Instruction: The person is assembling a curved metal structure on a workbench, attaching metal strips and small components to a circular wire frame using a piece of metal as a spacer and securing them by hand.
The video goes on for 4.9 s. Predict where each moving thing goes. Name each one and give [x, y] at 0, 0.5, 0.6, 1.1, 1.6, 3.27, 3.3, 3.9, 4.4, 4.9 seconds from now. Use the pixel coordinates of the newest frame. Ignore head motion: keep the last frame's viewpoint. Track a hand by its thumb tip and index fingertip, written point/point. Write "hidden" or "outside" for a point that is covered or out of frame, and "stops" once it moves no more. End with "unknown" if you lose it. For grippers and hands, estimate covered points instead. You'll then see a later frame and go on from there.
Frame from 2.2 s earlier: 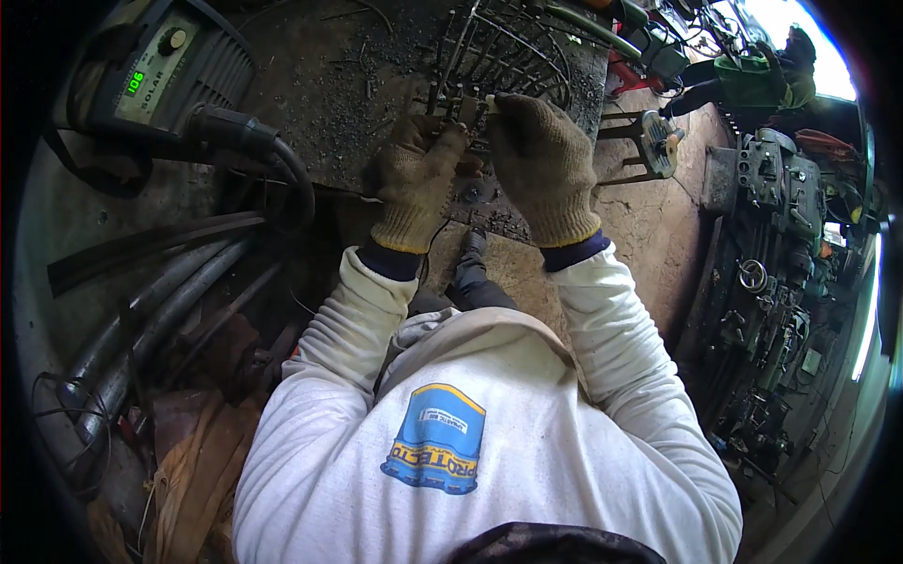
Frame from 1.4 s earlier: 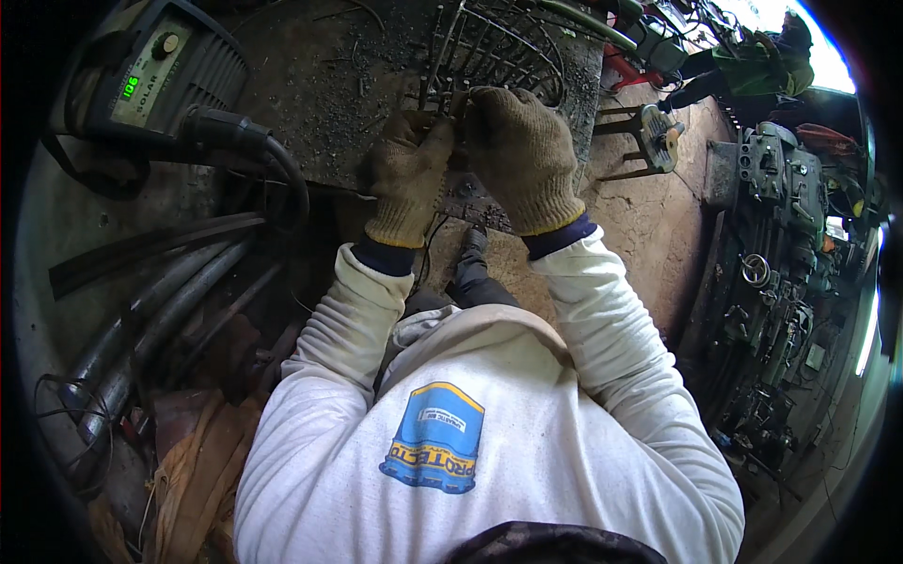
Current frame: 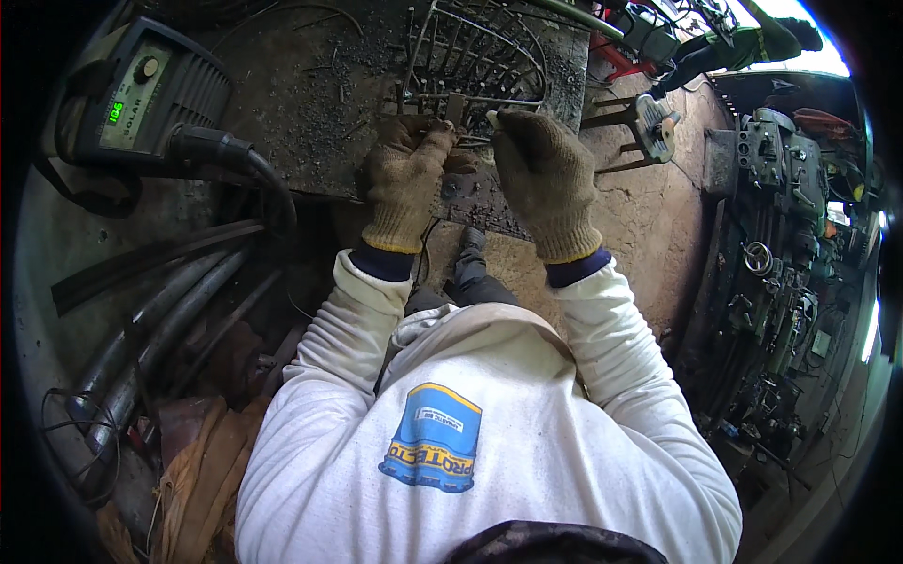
flat metal bracket with rod: [453, 120] [454, 116] [453, 115] [467, 130] [468, 122] [482, 122] [482, 122] [484, 120] [485, 124] [493, 126]
small white chalk-like piece: [492, 118] [501, 120] [503, 120] [511, 122] [503, 113] [520, 111] [518, 110] [501, 104] [514, 106] [526, 109]
left hand: [445, 127]/[441, 123] [445, 126]/[438, 127] [446, 123]/[441, 128] [458, 137]/[453, 135] [462, 126]/[455, 125] [476, 131]/[472, 121] [475, 131]/[471, 121] [481, 128]/[471, 126] [478, 132]/[470, 128] [484, 133]/[479, 129]
right hand: [499, 135]/[503, 121] [470, 116]/[476, 100] [467, 116]/[474, 103] [519, 136]/[520, 128] [510, 131]/[513, 118] [528, 126]/[532, 112] [527, 126]/[530, 111] [506, 117]/[509, 103] [524, 132]/[525, 120] [535, 124]/[537, 108]

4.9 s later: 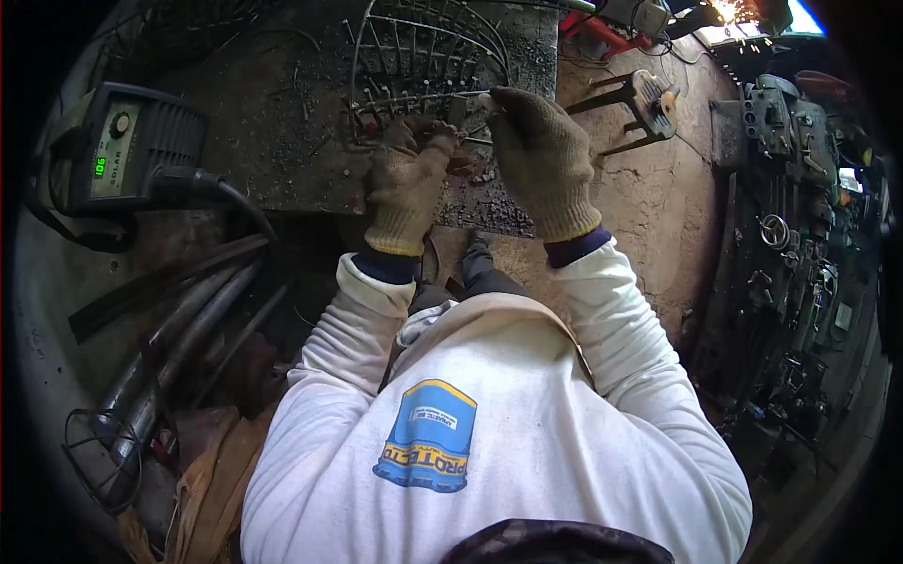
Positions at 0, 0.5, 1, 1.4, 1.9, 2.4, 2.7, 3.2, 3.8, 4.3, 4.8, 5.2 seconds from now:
right hand: [494, 113]/[496, 96] [500, 113]/[502, 99] [501, 114]/[500, 99] [499, 110]/[499, 99] [475, 108]/[479, 93] [493, 118]/[491, 106] [531, 130]/[534, 122] [516, 151]/[512, 137] [521, 149]/[521, 140] [520, 125]/[517, 112] [491, 108]/[488, 95] [483, 104]/[480, 97]

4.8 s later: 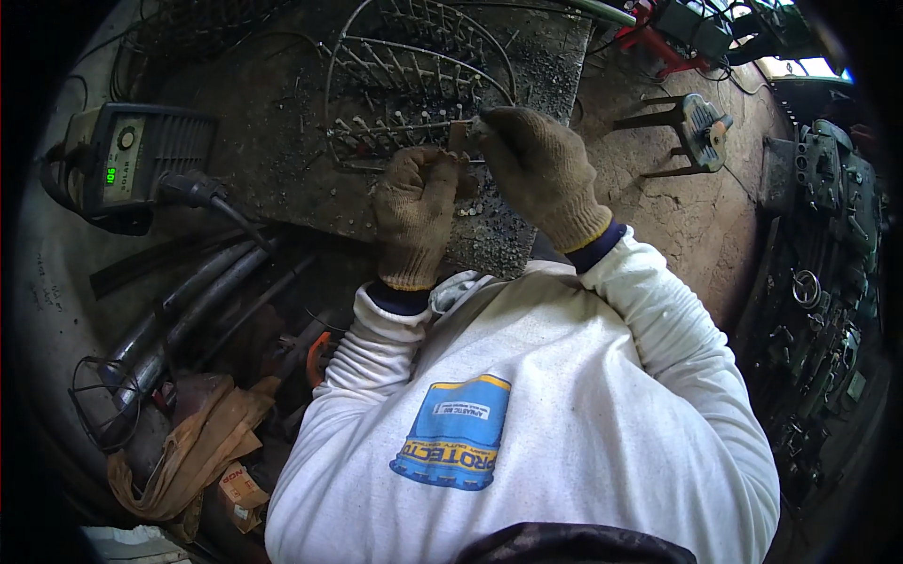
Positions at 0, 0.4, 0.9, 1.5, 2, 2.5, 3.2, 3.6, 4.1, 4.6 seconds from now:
flat metal bracket with rod: [459, 144] [458, 143] [472, 150] [470, 141] [470, 140] [472, 140] [474, 145] [492, 146] [478, 138] [477, 136]
small white chalk-like piece: [478, 125] [495, 125] [514, 126] [503, 121] [499, 123] [494, 123] [518, 111] [523, 118] [505, 118] [498, 117]
left hand: [448, 158]/[448, 158] [448, 159]/[447, 156] [462, 163]/[460, 160] [466, 158]/[460, 158] [467, 157]/[460, 157] [467, 157]/[460, 157] [469, 160]/[466, 163] [487, 162]/[482, 162] [476, 154]/[465, 154] [476, 151]/[466, 156]
right hand: [485, 136]/[488, 118] [474, 132]/[476, 122] [524, 134]/[524, 121] [513, 132]/[511, 119] [511, 133]/[509, 120] [502, 132]/[502, 119] [528, 124]/[526, 109] [536, 130]/[533, 115] [519, 128]/[516, 118] [513, 127]/[507, 116]

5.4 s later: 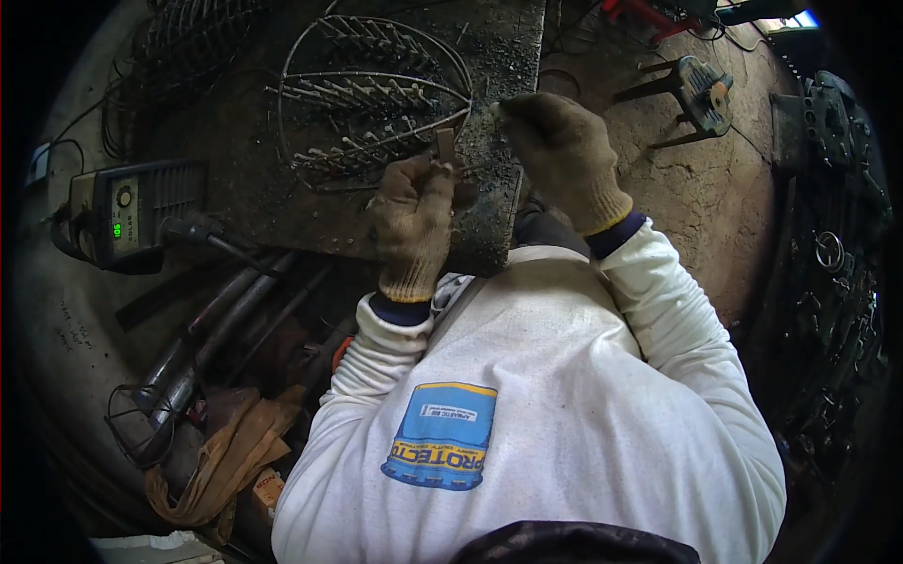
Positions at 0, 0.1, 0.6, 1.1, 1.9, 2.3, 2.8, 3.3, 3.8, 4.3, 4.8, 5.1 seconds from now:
flat metal bracket with rod: [446, 152] [438, 172] [400, 195] [402, 194] [401, 193] [393, 191] [332, 216] [342, 200] [339, 196] [340, 204] [355, 201] [353, 202]
small white chalk-like piece: [494, 109] [497, 110] [464, 123] [453, 116] [456, 138] hidden hidden hidden hidden hidden hidden hidden
left hand: [443, 170]/[437, 166] [437, 188]/[430, 180] [397, 212]/[388, 206] [398, 208]/[390, 204] [398, 206]/[391, 203] [391, 208]/[388, 201] [321, 219]/[324, 214] [335, 205]/[339, 196] [328, 209]/[336, 202] [324, 212]/[327, 204] [351, 212]/[354, 209] [345, 213]/[350, 207]
right hand: [507, 126]/[504, 110] [513, 125]/[510, 109] [478, 137]/[475, 123] [469, 128]/[465, 112] [476, 138]/[465, 123] [480, 160]/[475, 148] [485, 161]/[480, 143] [401, 204]/[405, 188] [342, 189]/[357, 179] [373, 207]/[389, 195] [408, 216]/[412, 200] [387, 207]/[393, 194]

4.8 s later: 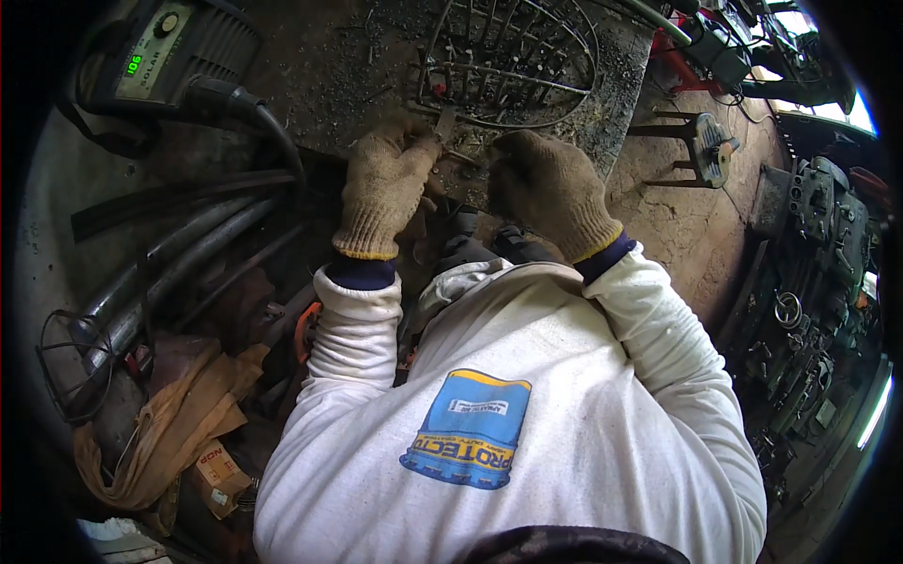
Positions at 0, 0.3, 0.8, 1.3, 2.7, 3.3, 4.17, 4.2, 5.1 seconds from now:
flat metal bracket with rod: [443, 133] [439, 133] [442, 128] [443, 129] [458, 132] [457, 134] [474, 140] stops
left hand: [437, 142]/[434, 141] [429, 141]/[429, 138] [429, 142]/[432, 141] [430, 139]/[432, 137] [450, 137]/[448, 140] [446, 141]/[449, 147] [466, 149]/[457, 145] [467, 148]/[455, 142] [468, 140]/[460, 145]
right hand: [502, 165]/[503, 153] [492, 147]/[492, 139] [470, 121]/[481, 126] [464, 122]/[480, 121] [482, 133]/[493, 130] [475, 134]/[485, 133] [520, 140]/[519, 130] [518, 138]/[518, 128] [487, 135]/[497, 131]

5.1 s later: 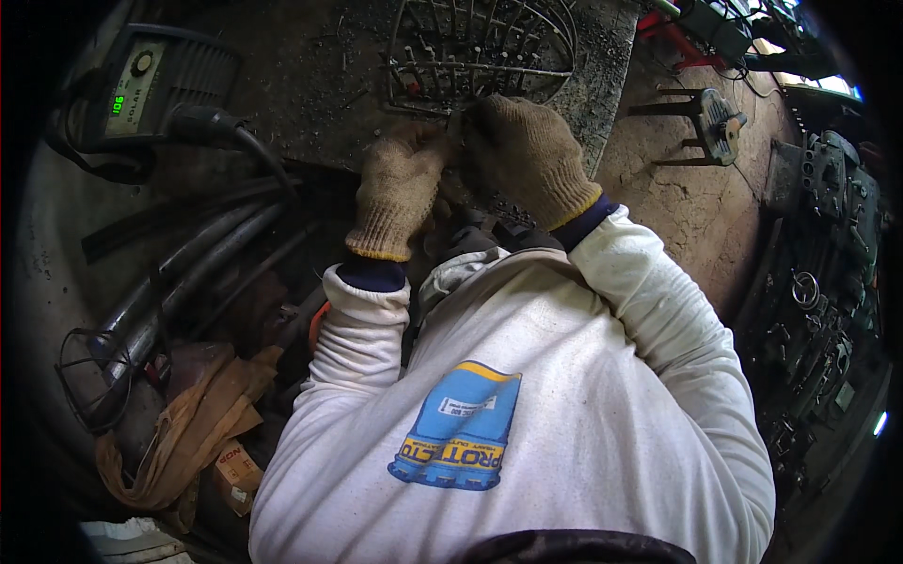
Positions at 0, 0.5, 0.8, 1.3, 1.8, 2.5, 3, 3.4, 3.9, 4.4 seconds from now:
flat metal bracket with rod: [453, 130] [471, 143] [469, 136] [471, 143] [470, 143] [471, 139] [490, 150] [494, 143] stops
left hand: [448, 135]/[443, 140] [457, 155]/[455, 152] [460, 144]/[452, 143] [470, 147]/[472, 148] [462, 143]/[468, 152] [466, 141]/[471, 153] [481, 155]/[476, 150] [499, 151]/[490, 154] stops
right hand: [466, 128]/[479, 122] [513, 126]/[515, 125] [504, 127]/[505, 120] [506, 125]/[507, 124] [504, 125]/[504, 124] [485, 140]/[493, 128] [535, 117]/[537, 115] [528, 121]/[528, 117] [512, 127]/[516, 121] [512, 131]/[511, 120]

